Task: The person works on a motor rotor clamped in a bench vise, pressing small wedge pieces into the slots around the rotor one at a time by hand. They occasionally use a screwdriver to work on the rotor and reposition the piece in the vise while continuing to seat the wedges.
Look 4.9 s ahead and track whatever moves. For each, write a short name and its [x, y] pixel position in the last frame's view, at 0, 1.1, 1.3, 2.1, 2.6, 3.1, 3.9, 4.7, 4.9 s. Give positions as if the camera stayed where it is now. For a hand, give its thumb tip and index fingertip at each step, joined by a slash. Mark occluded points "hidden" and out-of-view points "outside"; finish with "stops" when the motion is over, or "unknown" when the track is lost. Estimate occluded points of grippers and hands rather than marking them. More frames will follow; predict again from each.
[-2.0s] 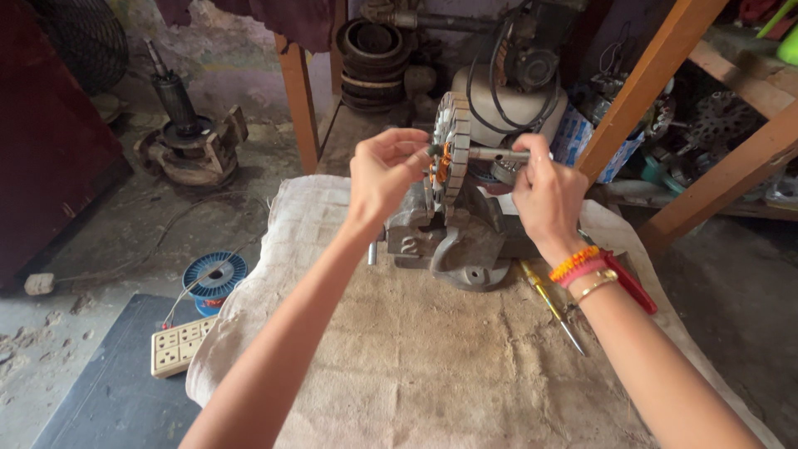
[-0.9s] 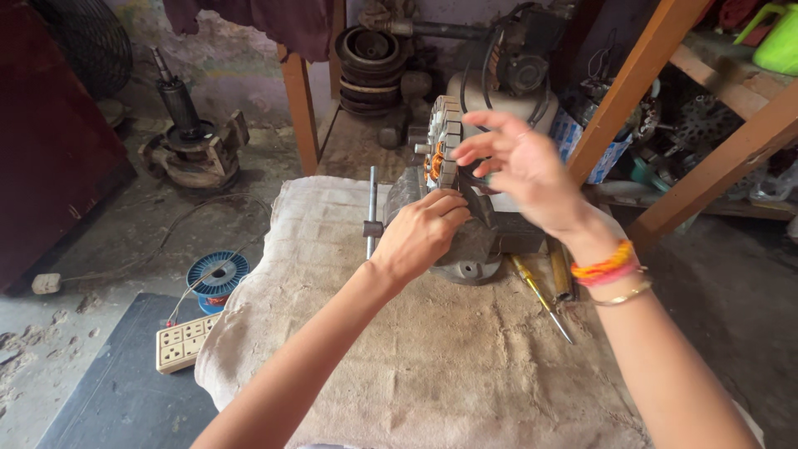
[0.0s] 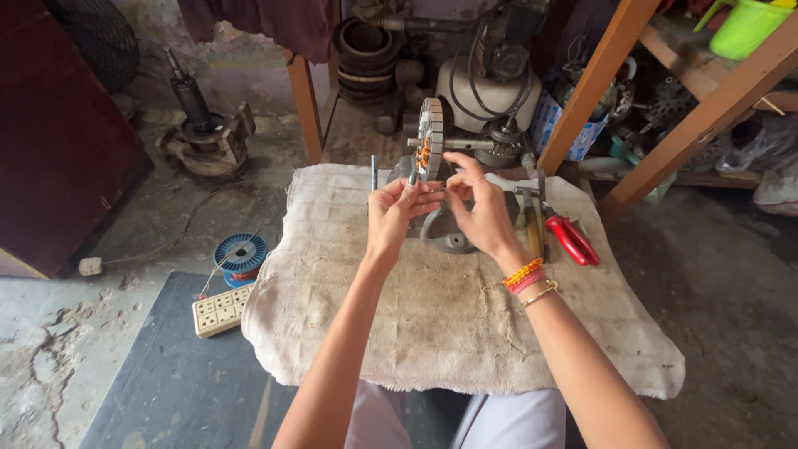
thin copper wire: [430, 187] [400, 168] [372, 156] hidden hidden hidden [470, 208] [425, 161] [423, 159]
left hand: [414, 179]/[427, 191] [350, 148]/[363, 157] [319, 146]/[333, 154] [396, 150]/[392, 144] [395, 164]/[401, 133] [473, 228]/[495, 202] [447, 213]/[457, 204] [404, 155]/[419, 160] [399, 150]/[414, 156]
right hand: [445, 198]/[445, 158] [460, 166]/[468, 133] [470, 156]/[478, 126] [466, 136]/[485, 119] [525, 181]/[528, 158] [530, 242]/[524, 212] [475, 191]/[448, 172] [466, 167]/[466, 140] [466, 165]/[467, 136]

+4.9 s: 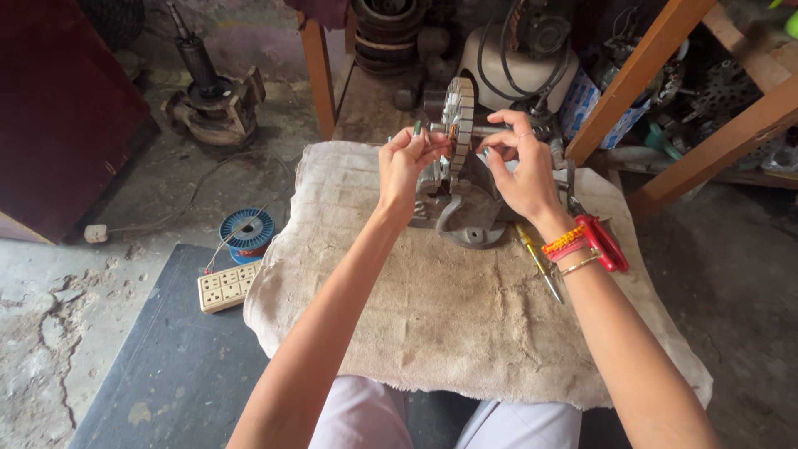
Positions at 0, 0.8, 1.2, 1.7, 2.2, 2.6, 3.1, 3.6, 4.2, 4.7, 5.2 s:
thin copper wire: [443, 141] [444, 120] [443, 117] [444, 124] [476, 160] [500, 187] [488, 181] [460, 161] [438, 146] [426, 144] [425, 137]
left hand: [418, 130]/[434, 138] [437, 123]/[438, 111] [437, 119]/[436, 116] [440, 126]/[434, 125] [426, 149]/[434, 130] [467, 197]/[491, 169] [470, 210]/[484, 198] [447, 178]/[453, 173] [423, 160]/[432, 150] [410, 148]/[411, 154] [405, 136]/[399, 148]
right hand: [489, 151]/[494, 120] [458, 123]/[473, 92] [503, 99]/[516, 85] [513, 107]/[506, 103] [551, 179]/[545, 166] [512, 222]/[508, 204] [517, 175]/[498, 145] [511, 172]/[493, 120] [498, 165]/[484, 113] [490, 167]/[491, 118] [479, 132]/[498, 119]

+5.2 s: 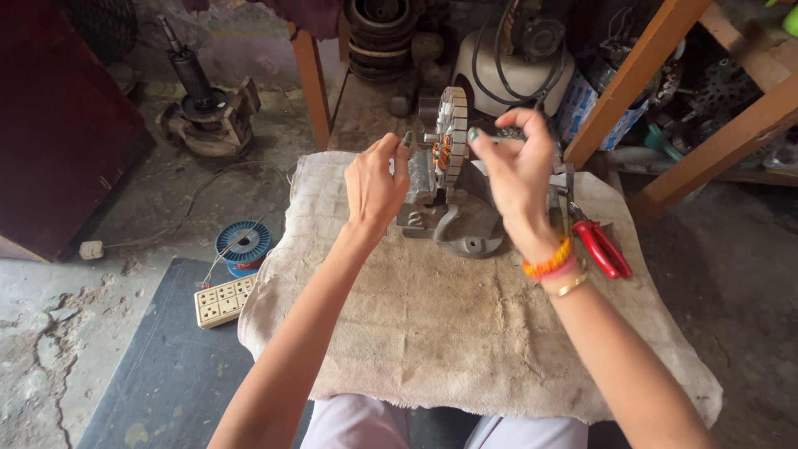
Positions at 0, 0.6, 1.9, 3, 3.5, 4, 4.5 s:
thin copper wire: [420, 145] [429, 145] [451, 181] [447, 142] [443, 130] [458, 156] [472, 183]
left hand: [401, 144]/[394, 157] [420, 151]/[420, 143] [439, 170]/[449, 181] [432, 163]/[437, 140] [430, 140]/[434, 132] [463, 192]/[477, 175] [456, 218]/[474, 200]
right hand: [475, 140]/[494, 126] [519, 144]/[520, 135] [504, 187]/[469, 131] [446, 169]/[468, 124] [494, 128]/[509, 107] [508, 204]/[510, 177] [499, 192]/[471, 163]

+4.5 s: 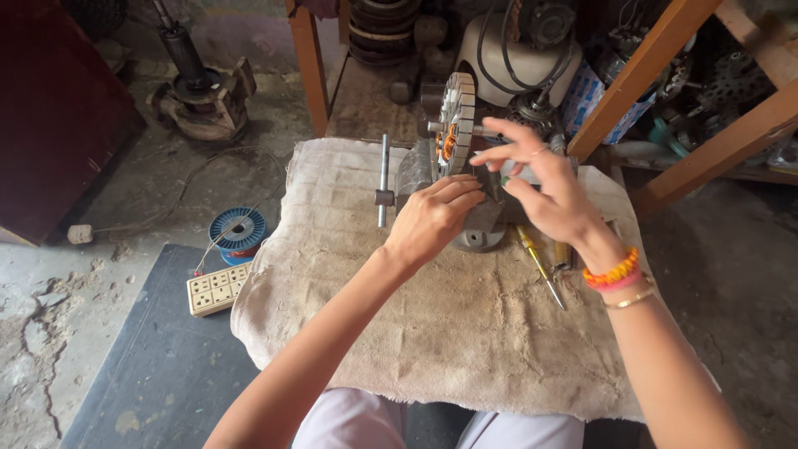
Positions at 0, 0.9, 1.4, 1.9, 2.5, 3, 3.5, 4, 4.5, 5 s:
thin copper wire: [475, 175] [436, 143] [427, 135] [438, 132] [506, 183] [479, 175] [447, 145] [435, 138] [446, 129] [446, 119]
left hand: [457, 210]/[476, 193] [418, 143]/[423, 139] [410, 134]/[411, 125] [427, 135]/[426, 126] [474, 204]/[493, 177] [465, 215]/[482, 203] [423, 137]/[437, 147] [403, 133]/[415, 143] [441, 139]/[442, 123] [441, 124]/[436, 110]
right hand: [503, 185]/[475, 154] [496, 163]/[493, 112] [458, 162]/[472, 136] [512, 128]/[523, 101] [513, 221]/[516, 189] [506, 185]/[476, 159] [514, 171]/[497, 115] [502, 172]/[489, 115] [455, 167]/[447, 152] [519, 117]/[544, 104]

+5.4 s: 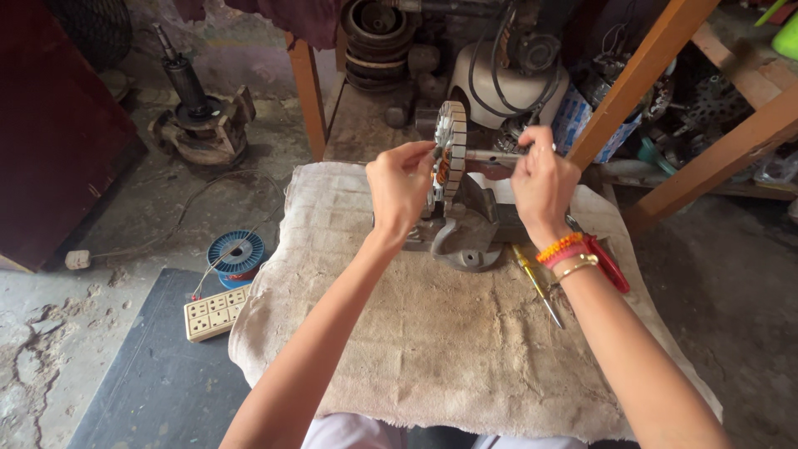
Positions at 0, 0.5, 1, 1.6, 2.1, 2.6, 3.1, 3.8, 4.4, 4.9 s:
thin copper wire: [438, 146] [504, 208] [469, 187] [443, 169] [420, 148] [439, 151] [439, 141] [447, 201] [453, 239] [449, 244]
left hand: [429, 157]/[429, 144] [463, 225]/[495, 205] [459, 229]/[475, 214] [425, 171]/[435, 167] [403, 157]/[407, 145] [428, 162]/[431, 146] [433, 145]/[431, 137] [451, 222]/[473, 196] [440, 272]/[446, 254] [430, 278]/[442, 264]
right hand: [528, 154]/[526, 142] [528, 235]/[521, 222] [525, 180]/[517, 146] [477, 178]/[476, 139] [470, 175]/[484, 142] [449, 162]/[465, 128] [495, 135]/[505, 122] [500, 226]/[497, 212] [470, 241]/[487, 208] [477, 145]/[473, 146]

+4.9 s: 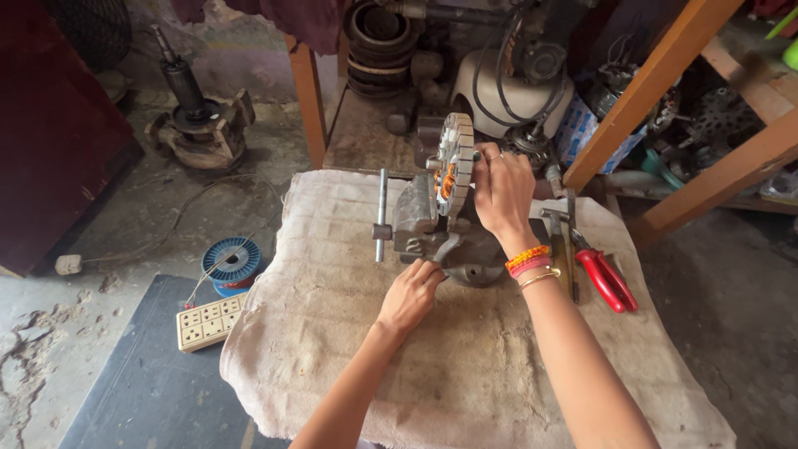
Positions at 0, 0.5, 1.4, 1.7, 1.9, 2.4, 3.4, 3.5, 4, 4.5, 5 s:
yellow-handled screwdriver: [539, 299] [539, 299] [539, 299] [539, 299] [539, 299] [539, 299] [572, 280] [581, 261] [610, 171] [593, 177] [579, 166]
left hand: [430, 288]/[442, 275] [430, 288]/[440, 276] [431, 288]/[439, 276] [445, 286]/[441, 282] stops
right hand: [480, 154]/[476, 155] [472, 144]/[484, 178] [487, 137]/[480, 159] [513, 180]/[519, 160] [475, 204]/[485, 179] [468, 214]/[479, 185] [606, 303]/[607, 302] [630, 291]/[626, 280] [563, 178]/[559, 173] [521, 178]/[528, 170] [508, 174]/[514, 167]

